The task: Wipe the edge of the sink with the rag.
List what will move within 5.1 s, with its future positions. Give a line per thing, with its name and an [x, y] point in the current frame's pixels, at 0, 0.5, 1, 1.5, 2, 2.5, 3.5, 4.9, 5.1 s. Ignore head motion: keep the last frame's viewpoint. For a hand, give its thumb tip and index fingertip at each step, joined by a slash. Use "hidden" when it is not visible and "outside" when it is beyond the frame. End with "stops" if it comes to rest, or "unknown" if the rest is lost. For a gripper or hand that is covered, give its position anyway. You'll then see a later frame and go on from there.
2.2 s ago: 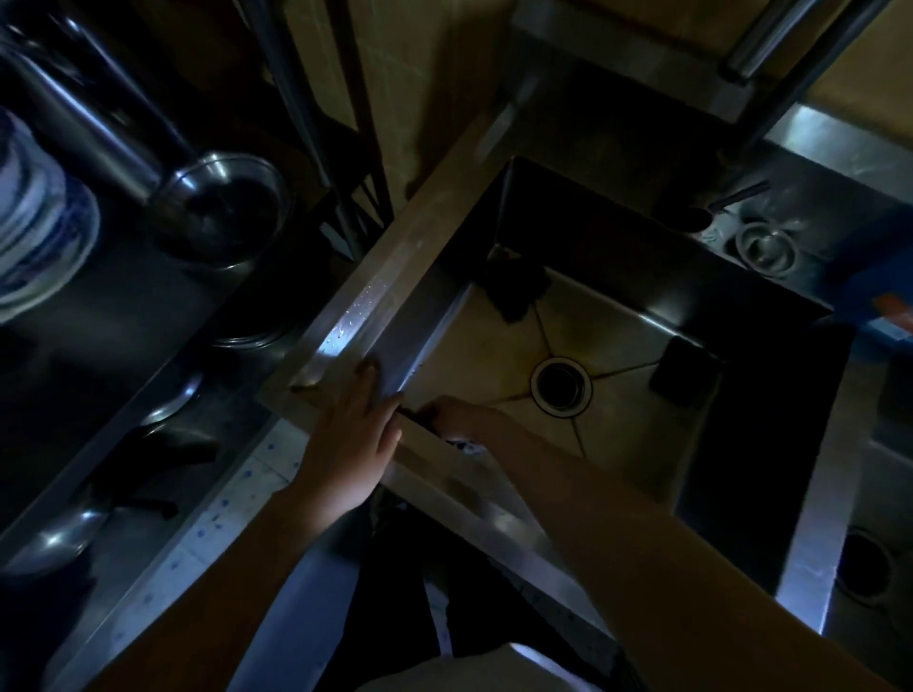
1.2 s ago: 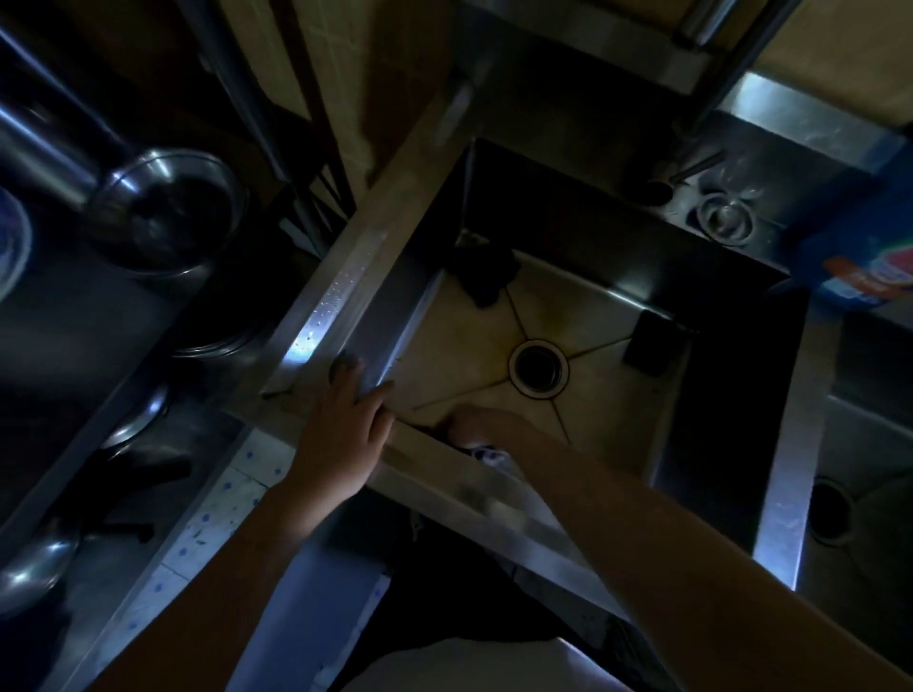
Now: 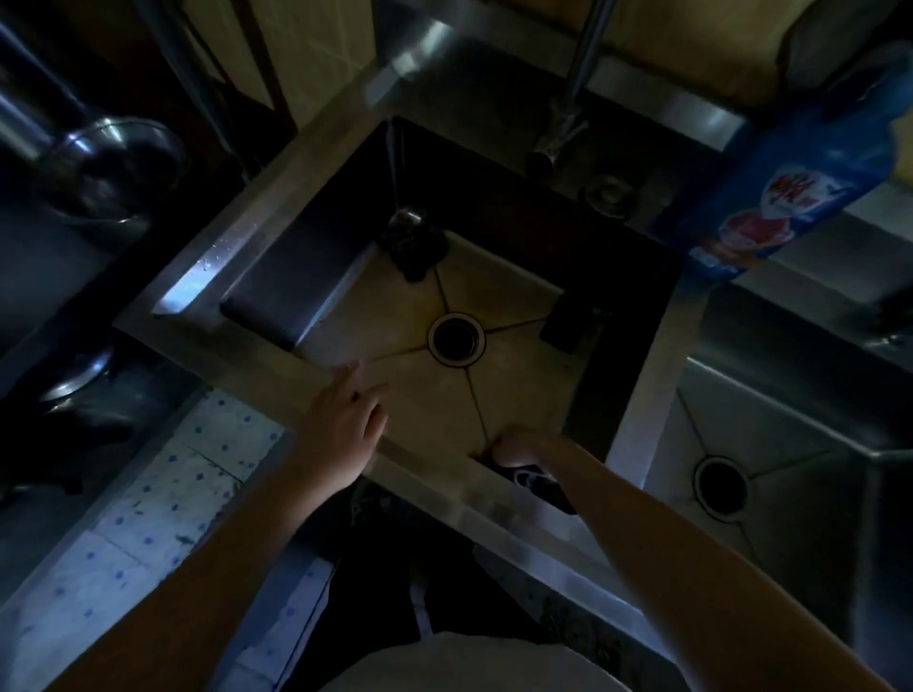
dark rag: [519, 472] [515, 472] [547, 486] [559, 486] [607, 374] [574, 442] [621, 356] hidden [562, 478]
left hand: [383, 410]/[380, 393] [414, 423]/[414, 398] [457, 443]/[460, 415] [483, 447]/[477, 429] [526, 466]/[519, 459] [538, 478]/[528, 489] [537, 503]/[526, 503] [499, 488]/[497, 467] [476, 469]/[473, 450]
right hand: [495, 451]/[496, 469] [490, 458]/[499, 475] [538, 476]/[517, 475] [569, 460]/[564, 463] [611, 358]/[619, 359] [580, 429]/[574, 424] [626, 338]/[620, 338] unknown

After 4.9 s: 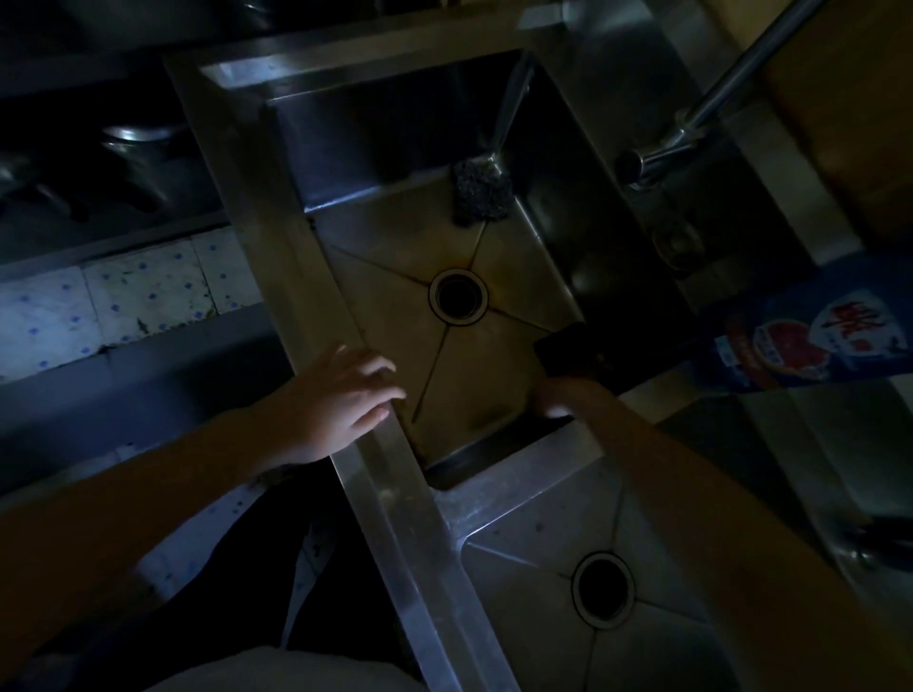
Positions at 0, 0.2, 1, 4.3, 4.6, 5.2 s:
dark rag: hidden [455, 462] [384, 357] [543, 159] [586, 210] [548, 152]
left hand: [382, 414]/[394, 397] [374, 385]/[385, 370] [332, 207]/[350, 213] [537, 73]/[578, 82] stops

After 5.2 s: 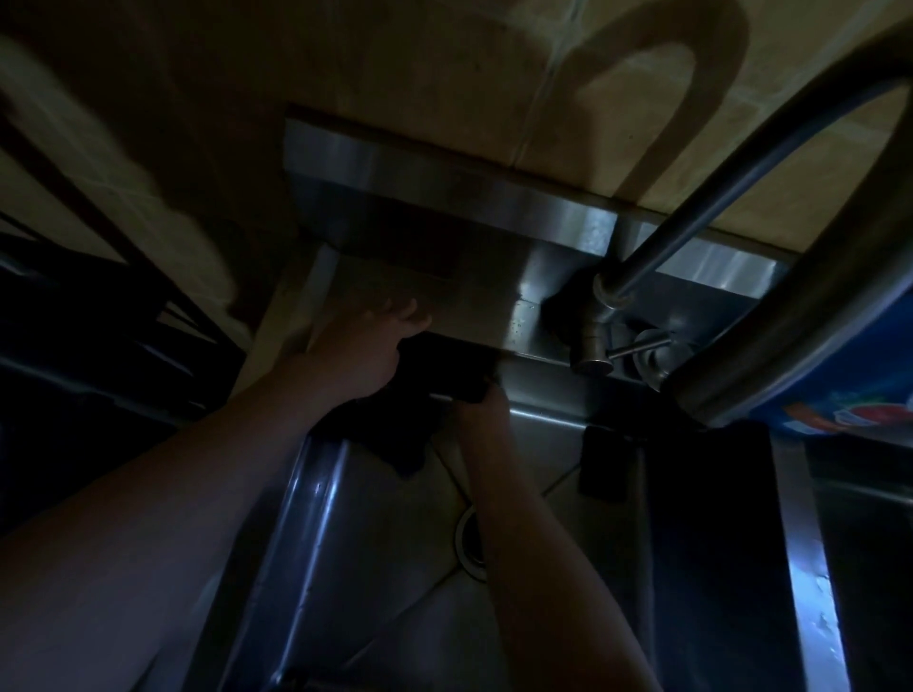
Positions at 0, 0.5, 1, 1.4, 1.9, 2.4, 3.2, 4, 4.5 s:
dark rag: [456, 374] [554, 402] [525, 428] [478, 432] [523, 430] [484, 492] [471, 511] [493, 521] [390, 565]
left hand: [392, 345]/[432, 305] [393, 366]/[426, 311] [363, 403]/[377, 344] [367, 400]/[379, 342] [368, 401]/[371, 340] [367, 402]/[373, 339] [368, 401]/[371, 340] [349, 429]/[356, 361] [321, 475]/[328, 403]
right hand: [458, 393]/[459, 382] [551, 429]/[556, 413] [530, 461]/[535, 433] [481, 464]/[467, 430] [528, 465]/[519, 424] [502, 506]/[495, 490] [479, 527]/[462, 507] [509, 543]/[487, 507] [408, 592]/[378, 565]

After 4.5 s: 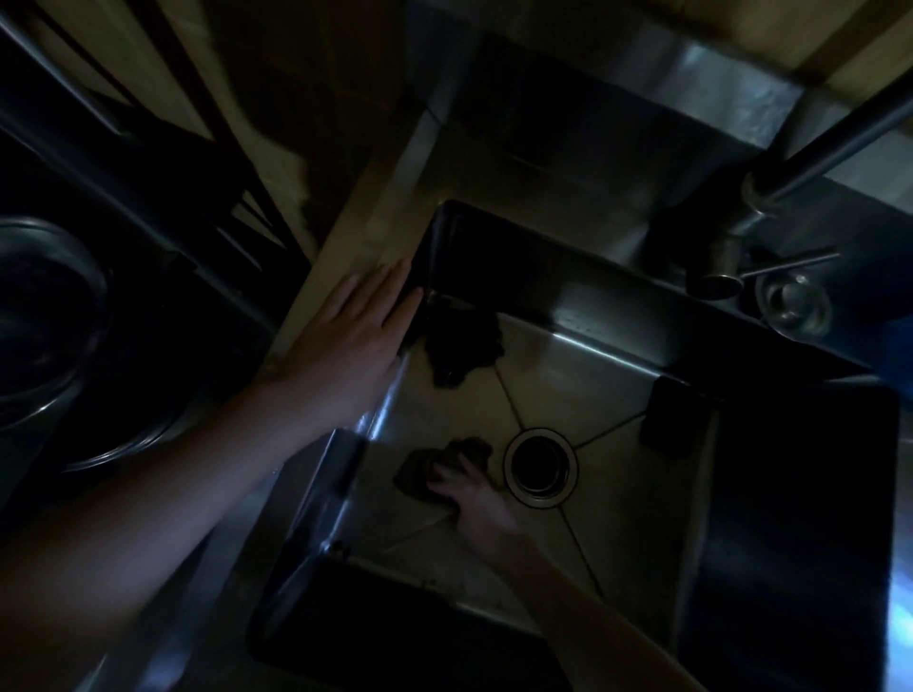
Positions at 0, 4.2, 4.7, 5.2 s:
dark rag: [439, 469] hidden hidden [554, 595]
left hand: [398, 355]/[413, 283] outside/[434, 647] outside/[482, 686] outside

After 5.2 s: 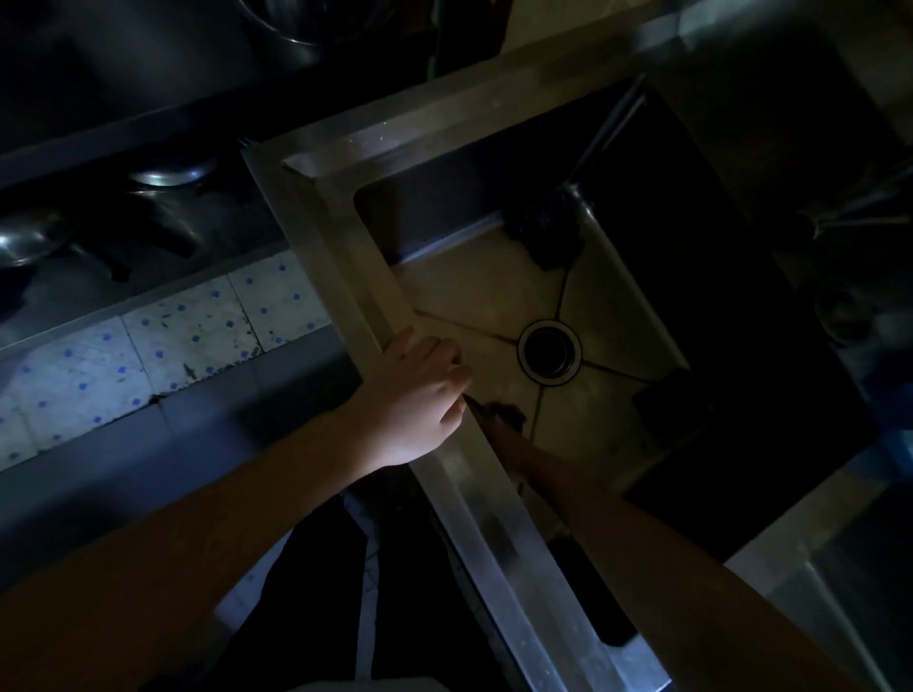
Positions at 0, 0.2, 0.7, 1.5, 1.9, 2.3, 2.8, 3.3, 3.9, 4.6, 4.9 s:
dark rag: [499, 419] [498, 420] [534, 467] [562, 495] [583, 484] [614, 466] [623, 460] [564, 479] [589, 379] [589, 302] [540, 312]
left hand: [457, 394]/[448, 392] [457, 397]/[454, 392] [461, 398]/[460, 388] [473, 396]/[471, 380] [496, 376]/[500, 364] [519, 351]/[524, 342] [544, 317]/[560, 308] [518, 263]/[538, 254] [498, 201]/[529, 189] [483, 183]/[515, 165] [482, 181]/[508, 168]
right hand: [473, 437]/[462, 407] [479, 467]/[467, 412] [515, 503]/[490, 458] [538, 503]/[534, 476] [561, 505]/[562, 463] [592, 484]/[600, 446] [607, 484]/[621, 444] [529, 491]/[546, 460] [565, 388]/[576, 379] [557, 320]/[578, 301] [533, 332]/[532, 311]

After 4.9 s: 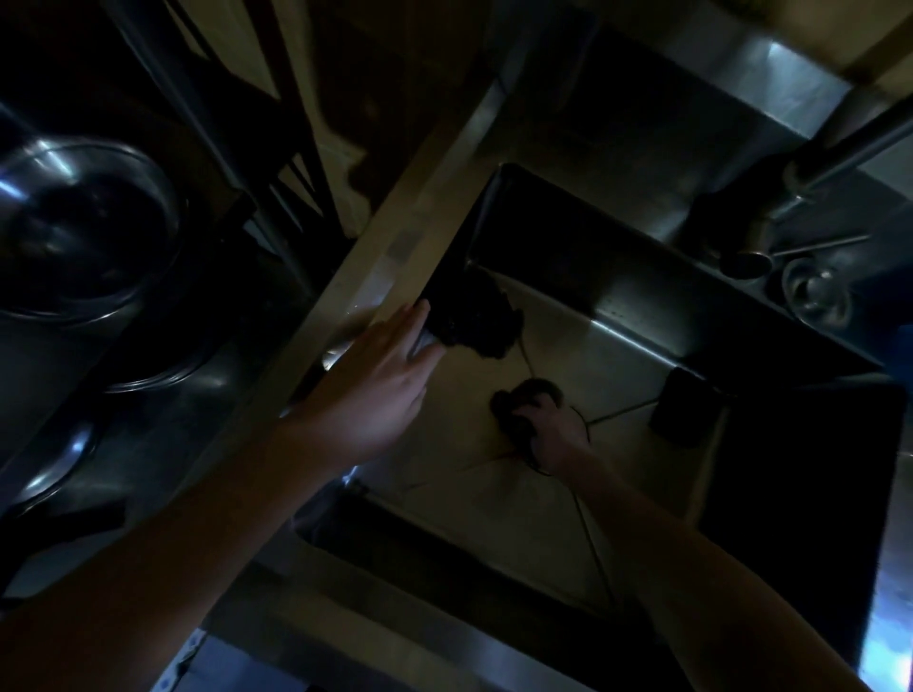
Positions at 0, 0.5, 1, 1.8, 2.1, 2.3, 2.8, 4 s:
dark rag: [524, 408] [473, 414] [413, 460] [439, 475] [504, 416] [436, 421] [567, 384] [591, 397]
left hand: [413, 386]/[429, 353] [423, 374]/[439, 339] [423, 374]/[441, 334] [415, 381]/[431, 344] [420, 378]/[430, 341] [414, 388]/[425, 346] [411, 385]/[423, 355] [460, 473]/[475, 426]
right hand: [530, 436]/[514, 408] [487, 443]/[469, 432] [430, 484]/[405, 471] [458, 502]/[440, 494] [519, 446]/[499, 432] [454, 453]/[434, 437] [571, 394]/[568, 370] [589, 406]/[591, 382]

